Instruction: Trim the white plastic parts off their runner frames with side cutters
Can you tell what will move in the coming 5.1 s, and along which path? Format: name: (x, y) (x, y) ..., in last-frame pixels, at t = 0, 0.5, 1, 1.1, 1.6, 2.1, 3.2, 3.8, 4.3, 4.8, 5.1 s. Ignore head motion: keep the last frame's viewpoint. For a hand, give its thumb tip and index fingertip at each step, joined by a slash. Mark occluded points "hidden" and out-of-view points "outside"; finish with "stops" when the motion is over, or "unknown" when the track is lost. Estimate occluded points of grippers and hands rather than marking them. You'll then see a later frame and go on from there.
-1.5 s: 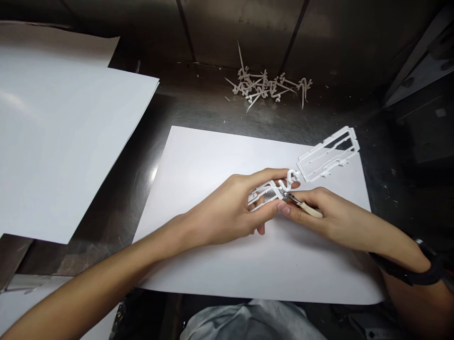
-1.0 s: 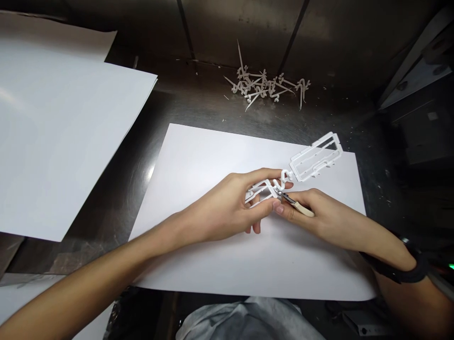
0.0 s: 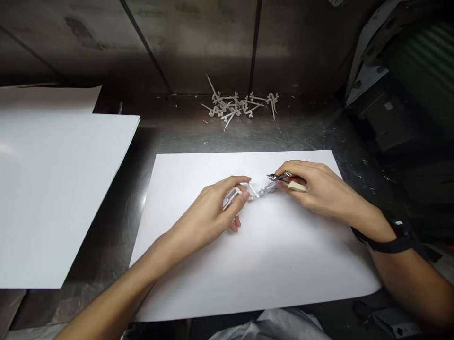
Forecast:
side cutters with cream handles: (287, 181) (291, 173) (301, 170) (305, 168) (285, 179) (290, 169) (289, 188) (283, 197) (283, 202) stops
white plastic frame part: (270, 188) (262, 188) (242, 201) (240, 203) (235, 199) (233, 197) (233, 189) (235, 195) (238, 199) stops
white S-shaped plastic runner: (255, 193) (262, 156) (251, 163) (246, 164) (245, 161) (240, 158) (252, 166) (258, 175) (262, 182) (265, 185) (267, 185)
left hand: (254, 195)/(254, 183) (239, 176)/(255, 168) (251, 188)/(259, 173) (251, 191)/(253, 175) (230, 179)/(249, 163) (220, 165)/(246, 161) (256, 195)/(255, 165) (252, 192)/(263, 173) (257, 195)/(266, 183) (258, 202)/(264, 186) (259, 202)/(264, 184)
right hand: (279, 182)/(275, 182) (269, 184)/(277, 196) (276, 176)/(281, 192) (277, 176)/(290, 195) (269, 199)/(271, 191) (274, 179)/(270, 184) (274, 192)/(273, 199) (273, 200)/(275, 206) (266, 213)/(285, 222) (267, 211)/(281, 223) (271, 208)/(287, 220)

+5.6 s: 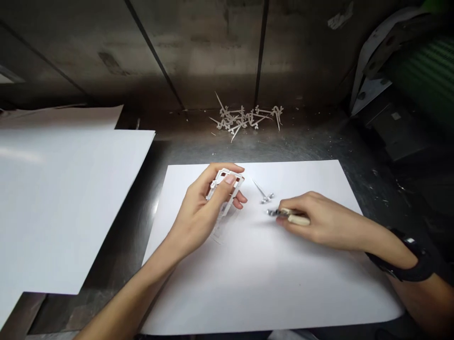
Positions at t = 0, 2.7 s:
white plastic frame part: (225, 189) outside
left hand: (240, 175)/(244, 175) outside

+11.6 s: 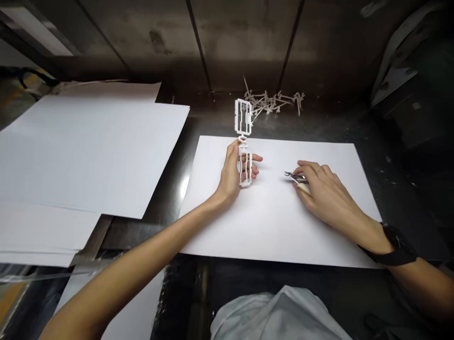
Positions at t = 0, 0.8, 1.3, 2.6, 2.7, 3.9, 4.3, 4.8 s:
side cutters with cream handles: (298, 179) (373, 119) (332, 137) (336, 146) (335, 146) (373, 133) (376, 129) (362, 140)
white plastic frame part: (245, 167) (269, 157) (267, 164) (272, 163) (270, 164) (273, 173) (265, 160) (248, 154)
white plastic frame part: (243, 117) (283, 84) (277, 115) (276, 107) (275, 109) (324, 141) (312, 112) (256, 88)
left hand: (241, 140)/(248, 139) (271, 126)/(281, 122) (275, 149)/(274, 131) (266, 125)/(287, 134) (266, 125)/(286, 135) unknown
right hand: (299, 182)/(295, 172) (334, 130)/(345, 145) (313, 148)/(313, 159) (314, 153)/(314, 162) (313, 154)/(313, 161) (345, 134)/(348, 152) (357, 126)/(344, 143) (347, 141)/(335, 151)

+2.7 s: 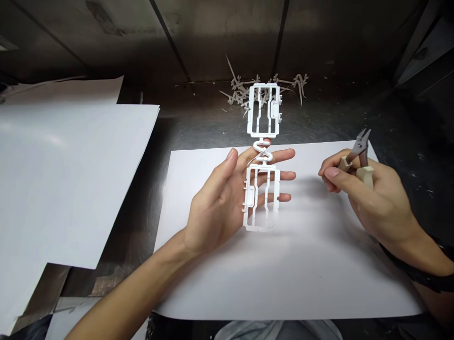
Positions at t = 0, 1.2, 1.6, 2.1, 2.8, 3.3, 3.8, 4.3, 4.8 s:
side cutters with cream handles: (360, 159) (435, 144) (446, 139) (409, 152) outside outside (352, 158) (407, 153) (324, 200)
white plastic frame part: (261, 198) (268, 201) (257, 182) (228, 180) (259, 230) (260, 226) (253, 182) stops
white plastic frame part: (264, 110) (345, 153) (325, 109) (232, 76) (362, 165) (348, 160) (294, 113) (291, 118) (300, 119)
right hand: (326, 168)/(326, 177) (380, 143)/(383, 171) (407, 133)/(378, 157) (380, 152)/(361, 167) (408, 149)/(386, 172) (407, 144)/(386, 175) (326, 172)/(319, 161) (352, 187)/(370, 187) (300, 201)/(297, 205)

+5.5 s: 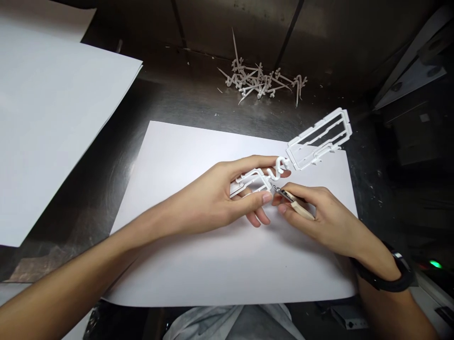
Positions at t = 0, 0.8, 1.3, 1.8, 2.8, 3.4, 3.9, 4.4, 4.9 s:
side cutters with cream handles: (293, 201) (289, 206) (289, 209) (339, 186) (313, 189) (297, 202) (308, 188) (332, 164) (323, 169)
white plastic frame part: (250, 185) (250, 196) (250, 196) (246, 194) hidden hidden (218, 176) hidden hidden
white plastic frame part: (319, 139) (319, 159) (317, 163) (294, 191) (269, 221) (268, 195) (276, 191) (246, 188) (237, 181)
left hand: (282, 199)/(288, 168) (277, 209)/(297, 182) (279, 211)/(289, 179) (273, 210)/(281, 197) (245, 192)/(258, 192) (257, 144)/(250, 148) (293, 189)/(308, 176) (264, 156)/(271, 163) (265, 159)/(260, 143)
right hand: (282, 205)/(283, 213) (271, 209)/(276, 224) (268, 209)/(282, 229) (307, 184)/(301, 181) (293, 189)/(293, 192) (280, 199)/(286, 208) (278, 193)/(277, 198) (320, 158)/(303, 171) (314, 163)/(294, 167)

